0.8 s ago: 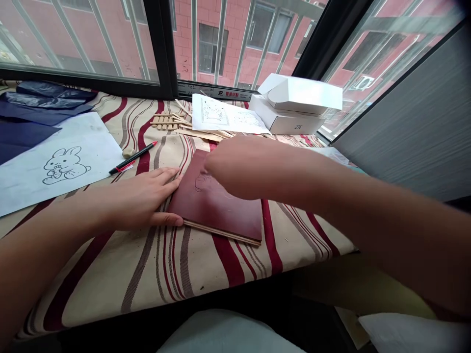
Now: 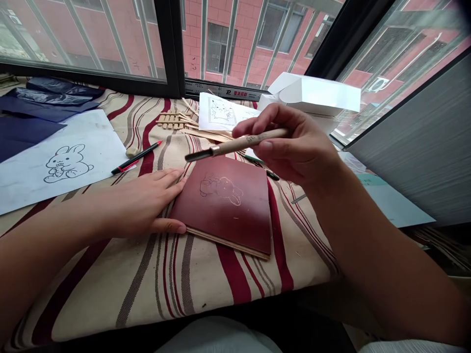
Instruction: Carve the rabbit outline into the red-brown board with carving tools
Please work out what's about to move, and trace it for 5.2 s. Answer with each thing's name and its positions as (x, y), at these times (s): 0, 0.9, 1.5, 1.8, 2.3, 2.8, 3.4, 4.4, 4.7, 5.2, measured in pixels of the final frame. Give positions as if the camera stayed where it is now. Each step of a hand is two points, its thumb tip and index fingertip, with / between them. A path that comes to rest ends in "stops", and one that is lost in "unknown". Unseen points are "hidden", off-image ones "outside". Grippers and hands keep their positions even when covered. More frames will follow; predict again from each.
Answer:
wooden-handled carving chisel: (237, 144) (239, 172) (232, 163) (238, 164) (229, 165) (229, 174) (238, 162) (243, 159) (237, 164) (234, 166)
right hand: (253, 153)/(256, 140) (239, 134)/(243, 129) (220, 124)/(237, 161) (236, 111)/(247, 156) (205, 118)/(232, 163) (224, 134)/(239, 152) (230, 109)/(243, 157) (228, 112)/(245, 161) (214, 127)/(242, 165) (212, 121)/(236, 168)

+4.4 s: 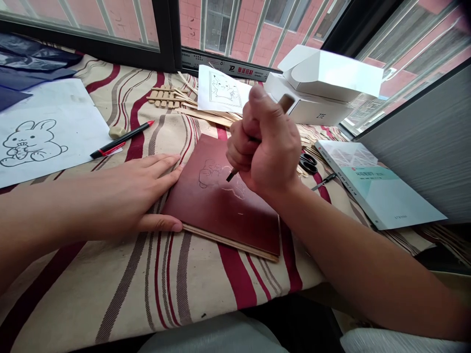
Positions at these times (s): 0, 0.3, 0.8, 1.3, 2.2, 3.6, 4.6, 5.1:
wooden-handled carving chisel: (258, 139) (249, 147) (245, 149) (234, 145) (244, 143) (228, 160) (244, 147) (247, 145)
left hand: (184, 223)/(182, 170) (183, 222)/(181, 169) (184, 223)/(181, 170) (184, 221)/(183, 168) (177, 221)/(182, 169) (179, 221)/(179, 169) (174, 221)/(184, 167) (180, 223)/(182, 169)
right hand: (243, 63)/(259, 144) (221, 87)/(254, 149) (220, 75)/(247, 152) (202, 100)/(233, 138) (232, 70)/(248, 131) (218, 109)/(237, 133) (240, 71)/(250, 139) (245, 72)/(253, 140)

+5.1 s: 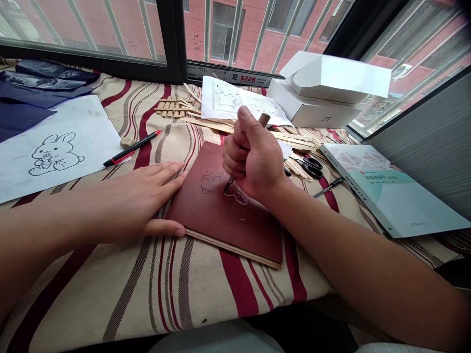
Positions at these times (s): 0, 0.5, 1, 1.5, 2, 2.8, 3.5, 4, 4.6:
wooden-handled carving chisel: (246, 153) (245, 154) (245, 154) (246, 154) (239, 156) (241, 153) (238, 156) (279, 123) (263, 199)
right hand: (241, 86)/(251, 148) (238, 86)/(251, 147) (236, 86)/(251, 149) (242, 82)/(251, 148) (220, 88)/(240, 154) (220, 110)/(240, 149) (227, 107)/(241, 142) (294, 31)/(263, 132) (271, 206)/(259, 201)

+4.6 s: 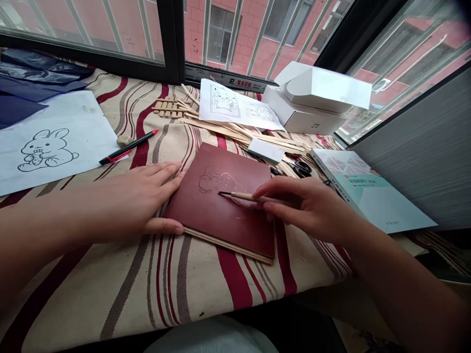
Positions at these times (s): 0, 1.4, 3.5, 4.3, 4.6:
wooden-handled carving chisel: (258, 199) (245, 200) (259, 131) (229, 145) (229, 145)
black-handled needle file: (266, 166) (266, 166) (266, 166) (259, 155) hidden
right hand: (265, 206)/(254, 201) (262, 205)/(230, 194) (261, 137)/(254, 136) (258, 159)/(253, 148) (236, 163)/(224, 150)

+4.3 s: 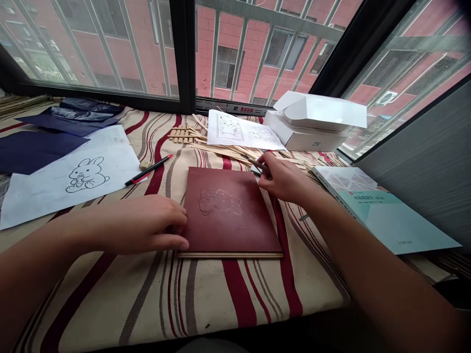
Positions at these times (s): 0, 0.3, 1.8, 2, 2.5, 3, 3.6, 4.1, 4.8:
black-handled needle file: (259, 176) hidden (262, 151) (221, 170) (260, 172) (253, 176) (258, 198) (258, 203) (260, 202)
left hand: (187, 241)/(162, 243) (187, 238)/(163, 241) (187, 235)/(162, 240) (187, 210)/(160, 217) (193, 187)/(190, 173) (193, 174)/(193, 167) stops
right hand: (261, 177)/(256, 168) (240, 182)/(229, 170) (262, 125)/(266, 131) (216, 124)/(220, 147) (267, 111)/(266, 155) (254, 169)/(256, 177) (268, 205)/(257, 207) (273, 210)/(262, 212) (270, 209)/(260, 210)

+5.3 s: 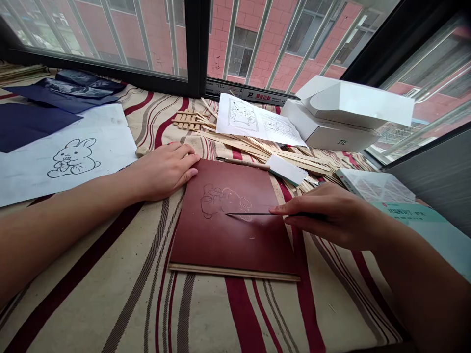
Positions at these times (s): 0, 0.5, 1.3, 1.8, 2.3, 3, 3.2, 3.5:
black-handled needle file: (277, 214) (285, 181) (217, 167) (223, 177) (246, 181) (280, 189) (287, 198) (280, 199)
left hand: (197, 169)/(197, 162) (193, 175)/(181, 167) (196, 190)/(176, 193) (198, 191)/(175, 194) (200, 191)/(178, 195) (196, 193)/(172, 195) stops
right hand: (291, 219)/(278, 220) (300, 194)/(305, 182) (207, 120)/(210, 149) (210, 116)/(218, 149) (222, 166)/(231, 195) (271, 177)/(245, 191) (238, 206)/(244, 203) (244, 191)/(232, 208)

